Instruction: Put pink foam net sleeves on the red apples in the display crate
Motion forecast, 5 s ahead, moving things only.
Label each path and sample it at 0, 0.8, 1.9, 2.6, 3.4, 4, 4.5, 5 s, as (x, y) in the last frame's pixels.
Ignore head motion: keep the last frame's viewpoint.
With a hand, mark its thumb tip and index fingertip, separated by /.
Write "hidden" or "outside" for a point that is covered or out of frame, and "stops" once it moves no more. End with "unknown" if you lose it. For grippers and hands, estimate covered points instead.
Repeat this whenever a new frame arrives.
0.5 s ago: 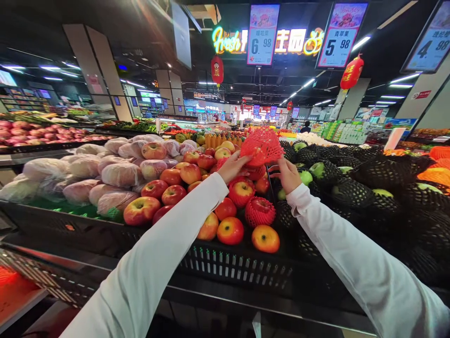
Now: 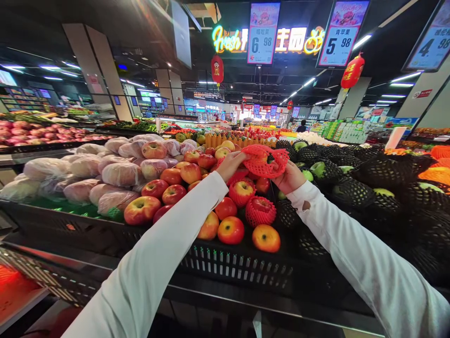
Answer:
red apple: (259, 163) (262, 169) (256, 165) (268, 177) (261, 185) stops
pink foam net sleeve: (265, 161) (262, 164) (255, 169) (266, 179) (260, 187) (261, 190) stops
left hand: (252, 156)/(252, 158) (261, 162)/(255, 164) (259, 178)/(261, 153) (248, 168)/(254, 156) (244, 162)/(247, 158) (243, 160)/(245, 158) (239, 171)/(231, 164) (241, 170)/(238, 166)
right hand: (272, 160)/(273, 159) (262, 160)/(259, 164) (272, 150)/(258, 162) (261, 186)/(266, 169) (251, 191)/(252, 177) (286, 266)/(250, 238) (273, 254)/(253, 231) (278, 254)/(254, 235)

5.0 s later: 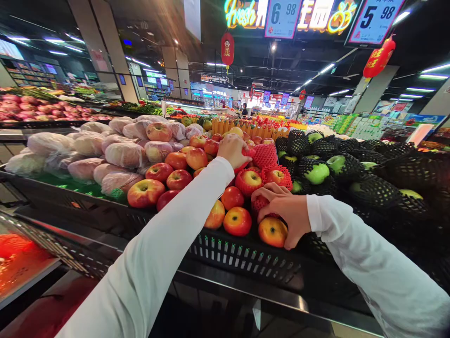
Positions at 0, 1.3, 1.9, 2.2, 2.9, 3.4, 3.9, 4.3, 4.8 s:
red apple: (278, 177) (278, 177) (278, 177) (278, 177) (271, 182) (266, 197) (269, 199) stops
pink foam net sleeve: (277, 180) (277, 180) (277, 180) (277, 180) (271, 185) (265, 199) (268, 201) stops
red-yellow apple: (273, 231) (270, 159) (249, 134) stops
pink foam net sleeve: (247, 151) (264, 147) (238, 128) (238, 127) stops
red apple in pink foam net: (261, 204) (261, 204) (264, 209) (262, 209) (271, 226) stops
left hand: (250, 159)/(248, 154) (278, 169)/(272, 143) (254, 137)/(241, 125) stops
right hand: (287, 250)/(261, 228) (262, 173)/(275, 151) (259, 231)/(263, 196) (267, 225)/(260, 196) (270, 198)/(268, 169) (255, 206)/(272, 195) (265, 205)/(270, 191) (254, 197)/(252, 169) (253, 192)/(248, 164)

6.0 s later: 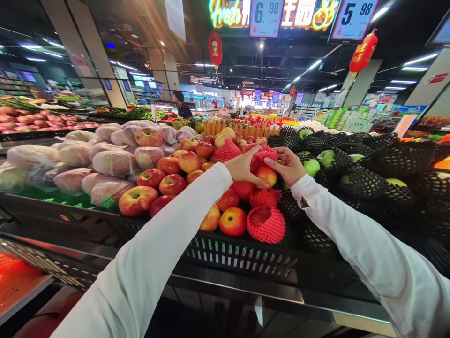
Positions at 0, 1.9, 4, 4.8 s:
red-yellow apple: (266, 174) hidden (270, 164) (263, 161)
pink foam net sleeve: (264, 157) (278, 166) (268, 160) (262, 156)
left hand: (265, 186)/(268, 150) (265, 165)/(274, 143) (268, 161)/(270, 157) (251, 146)/(250, 150)

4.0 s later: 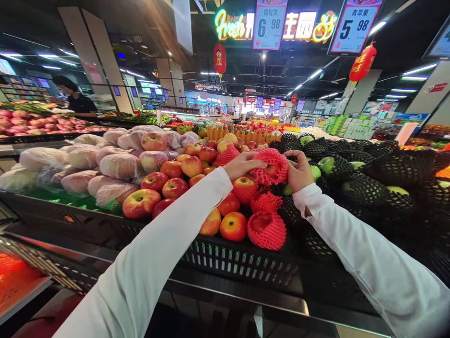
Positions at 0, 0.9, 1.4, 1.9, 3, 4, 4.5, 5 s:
red-yellow apple: (271, 170) (264, 167) (269, 161) (260, 166) (266, 164) (264, 155) (269, 178) (268, 179)
pink foam net sleeve: (269, 166) (264, 162) (271, 158) (261, 163) (267, 158) (262, 157) (268, 180) (267, 182)
left hand: (269, 167)/(271, 163) (252, 152)/(252, 156) (253, 161)/(252, 157) (258, 154)/(264, 153) (262, 153)/(253, 157) (262, 174)/(262, 148) (225, 148)/(223, 127) (226, 159)/(221, 153)
right hand: (279, 152)/(281, 156) (260, 172)/(269, 166) (275, 157)/(283, 155) (262, 175)/(272, 148) (274, 162)/(274, 145) (271, 164)/(271, 149) (262, 192)/(269, 174) (256, 179)/(268, 165)

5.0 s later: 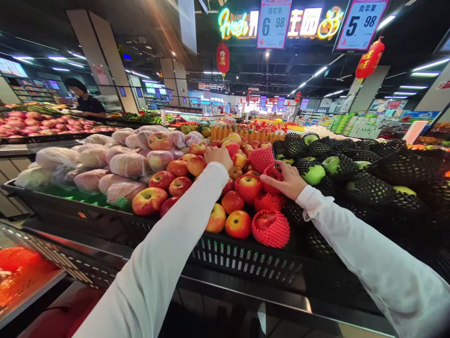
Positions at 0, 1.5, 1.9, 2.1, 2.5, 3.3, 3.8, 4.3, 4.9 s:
pink foam net sleeve: (271, 181) hidden hidden hidden (283, 186) (283, 186) hidden hidden hidden
pink foam net sleeve: (231, 150) (280, 169) (281, 167) (272, 174) (296, 152) (294, 157) (279, 184) (271, 188) (268, 184)
red apple: hidden hidden (226, 144) (246, 145) (264, 166) (267, 184) (263, 178) hidden hidden
right hand: (260, 178)/(272, 164) (285, 162)/(286, 156) (287, 155)/(287, 146) (272, 168)/(270, 156) (305, 148)/(309, 128) (302, 144)/(298, 141) (269, 171)/(270, 170) (263, 176)/(264, 172) (272, 166)/(274, 172)

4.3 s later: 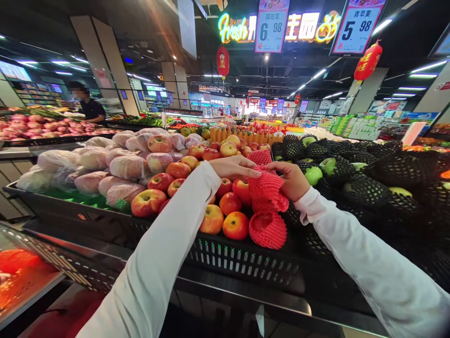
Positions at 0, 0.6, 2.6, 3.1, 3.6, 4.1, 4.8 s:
pink foam net sleeve: (267, 190) (265, 185) (269, 173) (272, 172) (268, 165) (271, 172) (269, 167)
red apple: hidden hidden (265, 175) (270, 170) (268, 165) (272, 174) (273, 166)
left hand: (259, 180)/(257, 179) (250, 185)/(246, 183) (265, 163)/(258, 169) (268, 147)/(272, 163) (268, 164)/(271, 156) (263, 179)/(274, 162) (273, 167)/(274, 161)
right hand: (260, 177)/(261, 173) (268, 168)/(271, 173) (263, 172)/(270, 165) (272, 160)/(277, 160) (286, 154)/(282, 154) (276, 159)/(279, 163) (258, 183)/(271, 152)

